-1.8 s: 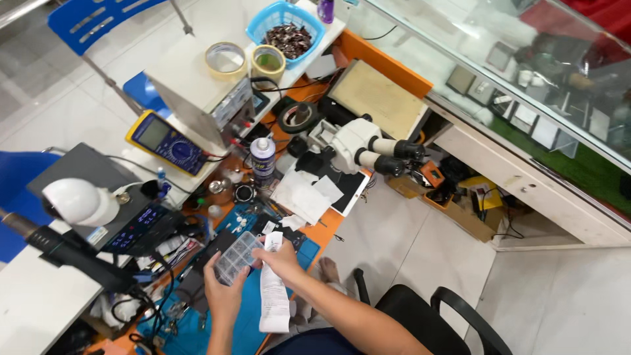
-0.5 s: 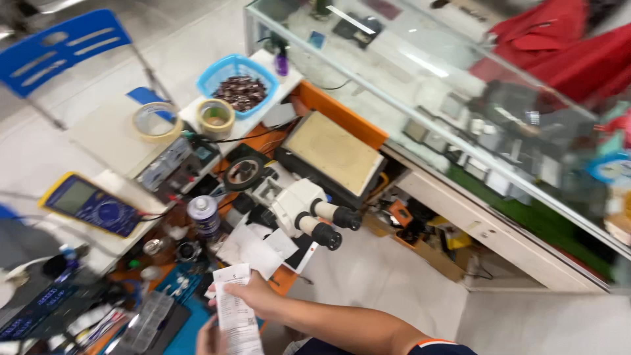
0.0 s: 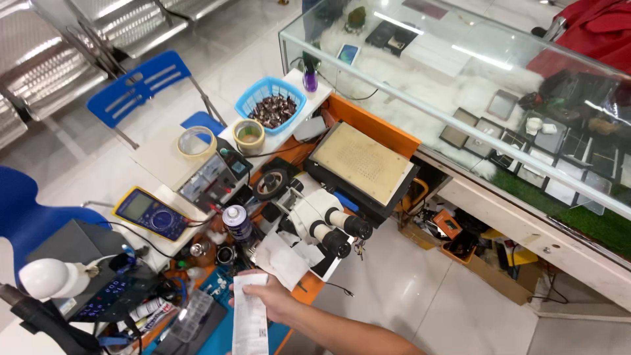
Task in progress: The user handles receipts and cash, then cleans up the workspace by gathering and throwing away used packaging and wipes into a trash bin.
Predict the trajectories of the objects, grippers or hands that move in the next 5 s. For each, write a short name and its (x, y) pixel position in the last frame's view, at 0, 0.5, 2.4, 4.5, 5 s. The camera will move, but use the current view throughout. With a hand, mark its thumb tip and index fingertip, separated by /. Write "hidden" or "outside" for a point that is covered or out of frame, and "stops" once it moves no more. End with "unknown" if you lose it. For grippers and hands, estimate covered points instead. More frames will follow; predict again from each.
long paper receipt: (250, 316) outside hidden hidden hidden
right hand: (243, 293)/(240, 281) outside outside outside outside

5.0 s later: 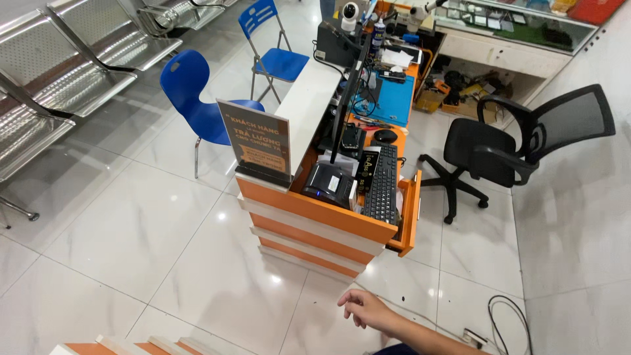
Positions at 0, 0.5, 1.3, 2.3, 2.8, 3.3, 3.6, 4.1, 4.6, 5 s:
yellow and black retail box: hidden hidden (523, 147) (460, 62) (429, 35) (426, 49) (429, 41) (433, 19) (443, 17) (447, 25)
right hand: (349, 309)/(340, 309) (369, 248)/(360, 239) (519, 149)/(489, 157) (462, 87)/(439, 70) (437, 54)/(417, 38) (440, 54)/(413, 55) (439, 49)/(414, 65) (436, 23)/(413, 52) (445, 25)/(421, 49) (453, 27)/(427, 46)

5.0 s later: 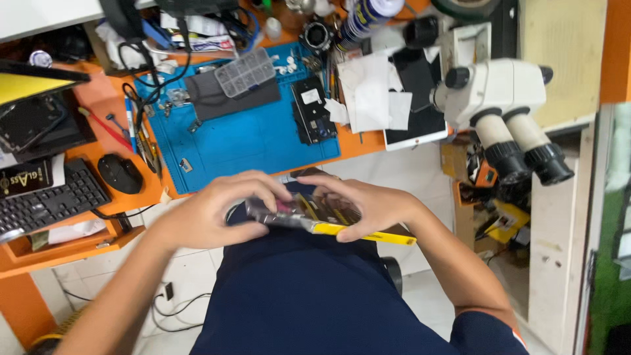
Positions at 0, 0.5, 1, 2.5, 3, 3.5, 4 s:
yellow and black retail box: (357, 223) (377, 89) (380, 94) stops
clear plastic blister tray: (281, 215) (227, 178) (261, 175) (282, 127) (259, 141) (257, 126) (259, 139)
small white adhesive card: hidden (224, 183) (258, 179) hidden hidden (265, 144) (313, 135)
pink phone battery: (286, 207) hidden hidden (298, 132) hidden hidden hidden
left hand: (256, 223)/(270, 219) (183, 182)/(178, 186) (230, 166)/(223, 145) (277, 164)/(277, 142) (264, 172)/(255, 156) (246, 167)/(233, 150) (243, 156)/(238, 140)
right hand: (342, 247)/(303, 186) (351, 98)/(394, 69) (305, 133)/(288, 126) (278, 150)/(296, 107) (268, 155)/(261, 129) (275, 150)/(251, 122) (317, 138)/(304, 106)

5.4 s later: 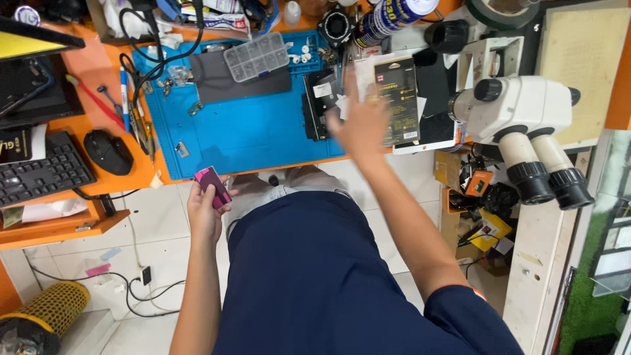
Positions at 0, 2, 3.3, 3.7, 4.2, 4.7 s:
pink phone battery: (212, 186) (237, 136) stops
white rectangular paper sleeve: (37, 142) (37, 142) hidden (216, 178) (325, 188) (347, 190)
black screen protector backing: hidden hidden hidden hidden (346, 179) (364, 177)
black office chair: hidden (207, 259) (334, 238) stops
left hand: (212, 189)/(212, 179) (207, 242)/(201, 235) unknown

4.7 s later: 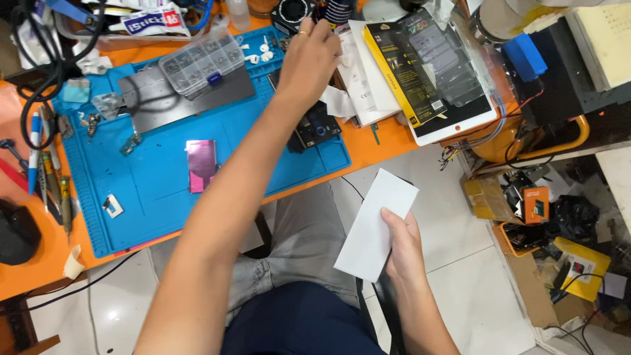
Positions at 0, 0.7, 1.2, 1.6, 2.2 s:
white rectangular paper sleeve: (376, 225) (391, 218) (397, 212) (345, 170) (211, 222)
white wipe sheet: (373, 69) (373, 69) (331, 60) (340, 163) (187, 222)
black screen protector backing: (394, 193) (428, 181) (446, 189) (394, 144) (393, 170)
left hand: (341, 60)/(335, 53) (343, 68)/(349, 79) (324, 57)/(331, 41) (337, 181)/(327, 168) (197, 239)/(177, 209)
right hand: (385, 216)/(385, 203) (407, 210)/(404, 197) (412, 202)/(415, 189) (370, 170)/(383, 150) (408, 137)/(376, 118)

